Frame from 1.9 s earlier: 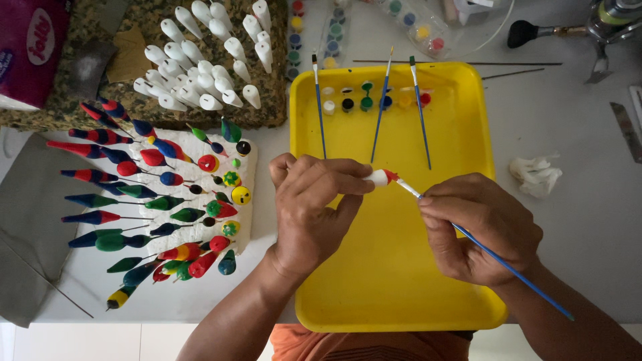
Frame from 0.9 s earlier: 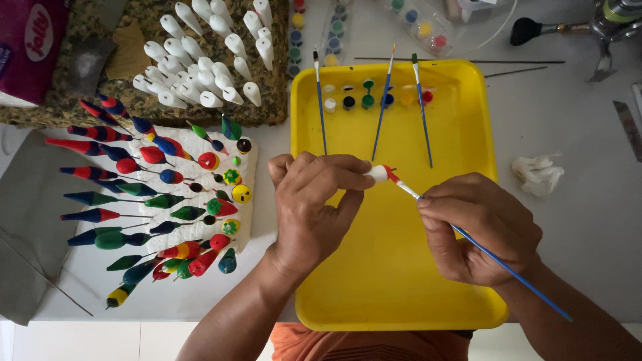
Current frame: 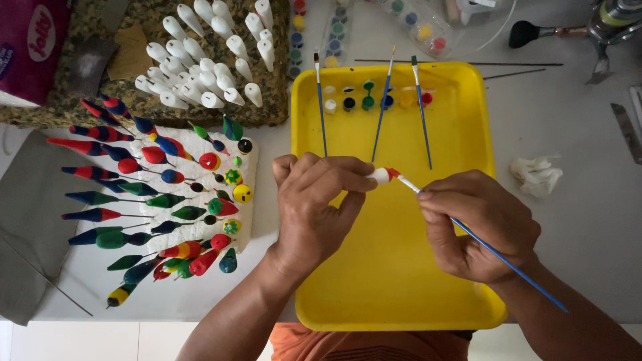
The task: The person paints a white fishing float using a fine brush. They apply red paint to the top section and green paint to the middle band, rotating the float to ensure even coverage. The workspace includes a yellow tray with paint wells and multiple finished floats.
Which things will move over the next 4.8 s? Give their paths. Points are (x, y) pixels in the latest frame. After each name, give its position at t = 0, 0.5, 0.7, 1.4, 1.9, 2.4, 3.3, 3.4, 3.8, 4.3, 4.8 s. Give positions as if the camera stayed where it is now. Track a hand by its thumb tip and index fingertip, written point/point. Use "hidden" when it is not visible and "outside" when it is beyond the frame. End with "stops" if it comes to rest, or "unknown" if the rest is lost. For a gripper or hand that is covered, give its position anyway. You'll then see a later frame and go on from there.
white fishing float with red tip: (380, 175) (380, 173) (380, 172) (378, 171) (378, 171) (378, 171) (371, 161) (372, 161) (367, 157) (358, 147) (367, 152)
blue paintbrush with red-stained bristles: (480, 242) (479, 243) (479, 242) (480, 242) (479, 242) (480, 242) (559, 202) (565, 186) (517, 149) (516, 122) (469, 91)
left hand: (366, 175)/(371, 186) (361, 173)/(368, 184) (362, 173)/(372, 180) (370, 175)/(372, 172) (374, 179)/(368, 173) (376, 181)/(368, 172) (360, 170)/(366, 161) (359, 172)/(370, 163) (360, 172)/(364, 166) (352, 166)/(356, 153) (363, 170)/(368, 154)
right hand: (429, 201)/(426, 200) (429, 205)/(424, 202) (429, 205)/(425, 202) (430, 205)/(426, 202) (429, 205)/(427, 202) (432, 204)/(427, 203) (502, 164)/(502, 153) (516, 146)/(509, 140) (500, 125)/(497, 105) (529, 135)/(511, 77) (461, 101)/(457, 84)

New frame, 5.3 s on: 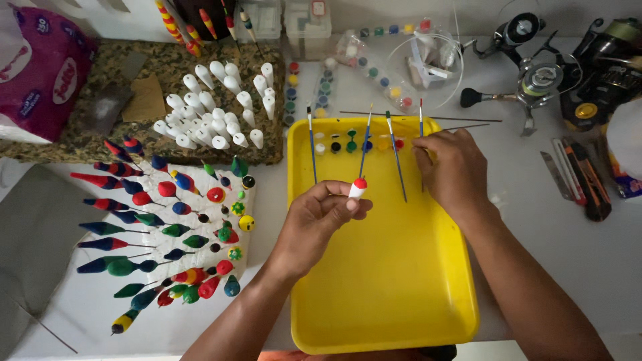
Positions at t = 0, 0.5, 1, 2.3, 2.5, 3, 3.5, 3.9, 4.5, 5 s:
white fishing float with red tip: (357, 190) (360, 190) (366, 200) (383, 225) (379, 219) (391, 243) (386, 241) (387, 227) (384, 234) (380, 226)
blue paintbrush with green-stained bristles: (397, 156) (397, 156) (397, 156) (405, 129) (427, 138) (448, 95) (411, 116) (414, 119) (414, 105) (382, 118)
left hand: (356, 204)/(358, 191) (358, 204)/(359, 193) (362, 211)/(362, 198) (376, 244)/(380, 228) (371, 233)/(374, 223) (381, 255)/(389, 240) (379, 254)/(382, 237) (377, 245)/(385, 229) (379, 253)/(380, 241) (378, 243)/(377, 232)
right hand: (418, 149)/(414, 143) (413, 150)/(412, 146) (421, 147)/(419, 142) (405, 147)/(399, 142) (431, 136)/(419, 121) (417, 108)/(405, 107) (390, 127)/(386, 126) (400, 122)/(398, 118) (399, 117)/(397, 114) (370, 130)/(367, 128)

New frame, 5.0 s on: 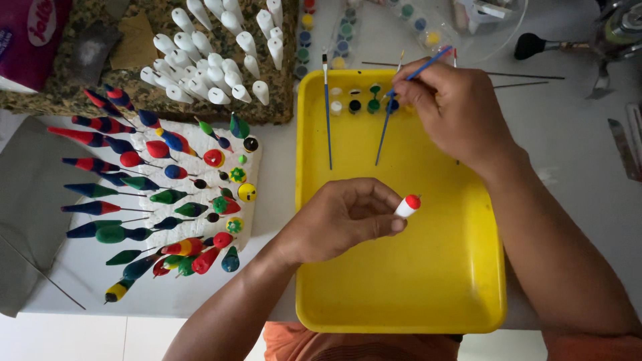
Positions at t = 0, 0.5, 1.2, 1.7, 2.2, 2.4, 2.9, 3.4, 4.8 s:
white fishing float with red tip: (406, 207) (403, 204) (381, 168) (391, 177) (394, 178) stops
blue paintbrush with green-stained bristles: (419, 70) (421, 69) (474, 86) (504, 158) (502, 157) (510, 154) (503, 162) (504, 160) (511, 172)
left hand: (402, 226)/(402, 213) (397, 225)/(398, 212) (379, 189)/(386, 173) (394, 196)/(392, 186) (396, 197)/(399, 188) (397, 197)/(401, 188) (398, 199)/(400, 189) (398, 200)/(400, 186) (397, 202)/(395, 185)
right hand: (402, 85)/(398, 82) (400, 87)/(395, 81) (499, 70)/(493, 70) (490, 161)/(477, 157) (487, 161)/(473, 157) (491, 155)/(478, 154) (481, 166)/(471, 161) (485, 164)/(472, 160) (485, 174)/(475, 173)

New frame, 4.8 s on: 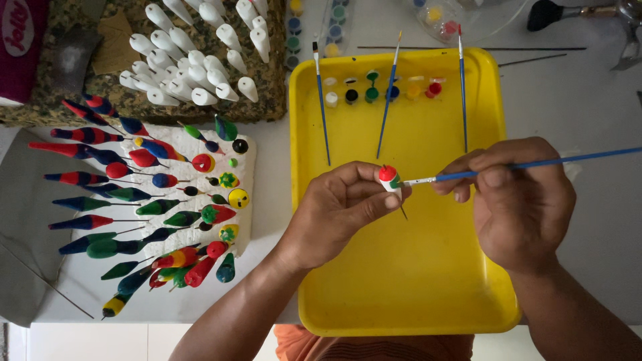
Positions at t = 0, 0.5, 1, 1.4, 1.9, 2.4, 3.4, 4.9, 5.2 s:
blue paintbrush with green-stained bristles: (521, 165) (518, 163) (520, 160) (523, 157) (529, 160) (520, 187) (513, 177) (523, 172) (516, 195)
left hand: (394, 202)/(391, 183) (394, 203)/(393, 184) (394, 203)/(393, 184) (394, 204)/(396, 185) (389, 196)/(394, 175) (396, 207)/(389, 188) (398, 211)/(381, 201) (394, 209)/(387, 193) (398, 212)/(379, 201)
right hand: (490, 169)/(479, 168) (488, 168)/(477, 165) (491, 162)/(480, 158) (494, 160)/(485, 155) (509, 159)/(495, 156) (490, 188)/(477, 182) (482, 179)/(474, 171) (499, 171)/(488, 164) (483, 194)/(475, 186)

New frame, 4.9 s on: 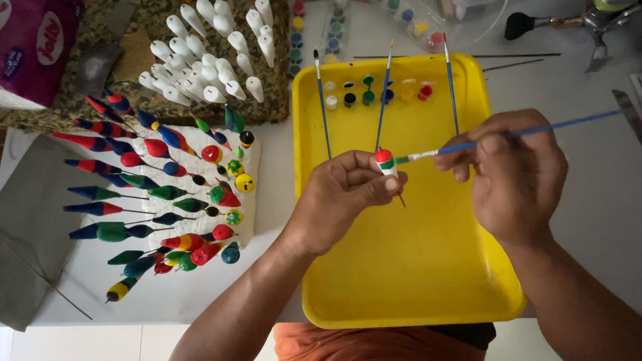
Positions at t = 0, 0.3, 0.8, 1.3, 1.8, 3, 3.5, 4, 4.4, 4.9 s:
blue paintbrush with green-stained bristles: (509, 136) (504, 158) (504, 157) (513, 147) (505, 151) (512, 145) (513, 144) (514, 142) stops
left hand: (393, 184)/(387, 173) (397, 187)/(379, 180) (398, 189)/(377, 181) (395, 185)/(376, 178) (397, 187)/(378, 179) (397, 187)/(388, 175) (395, 185)/(388, 174) (395, 185)/(392, 172) stops
right hand: (487, 136)/(477, 134) (475, 159)/(467, 156) (470, 161)/(462, 156) (486, 148)/(477, 144) (474, 157)/(465, 152) (484, 149)/(474, 142) (486, 146)/(476, 141) stops

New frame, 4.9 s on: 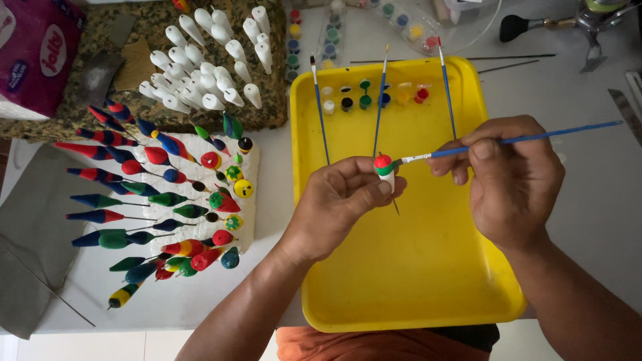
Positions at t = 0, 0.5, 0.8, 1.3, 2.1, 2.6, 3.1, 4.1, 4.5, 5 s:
white fishing float with red tip: (384, 169) (384, 171) (388, 162) (381, 157) (379, 157) (379, 157) (377, 157) (377, 164) (371, 161) (370, 171)
blue paintbrush with green-stained bristles: (507, 141) (506, 138) (520, 135) (505, 165) (509, 155) (511, 148) (512, 151) (498, 161) (509, 158) (494, 169)
left hand: (387, 186)/(391, 172) (387, 186)/(393, 172) (384, 180)/(397, 165) (380, 179)/(381, 168) (380, 178)/(383, 161) (379, 177)/(383, 163) (380, 178)/(380, 163) (388, 185)/(379, 174) (384, 186)/(375, 169) (391, 193)/(369, 178)
right hand: (481, 144)/(470, 141) (478, 142)/(470, 139) (506, 135)/(491, 132) (470, 164)/(467, 155) (475, 153)/(474, 151) (480, 147)/(475, 144) (480, 152)/(476, 146) (468, 165)/(461, 159) (484, 158)/(476, 155) (468, 175)/(462, 167)

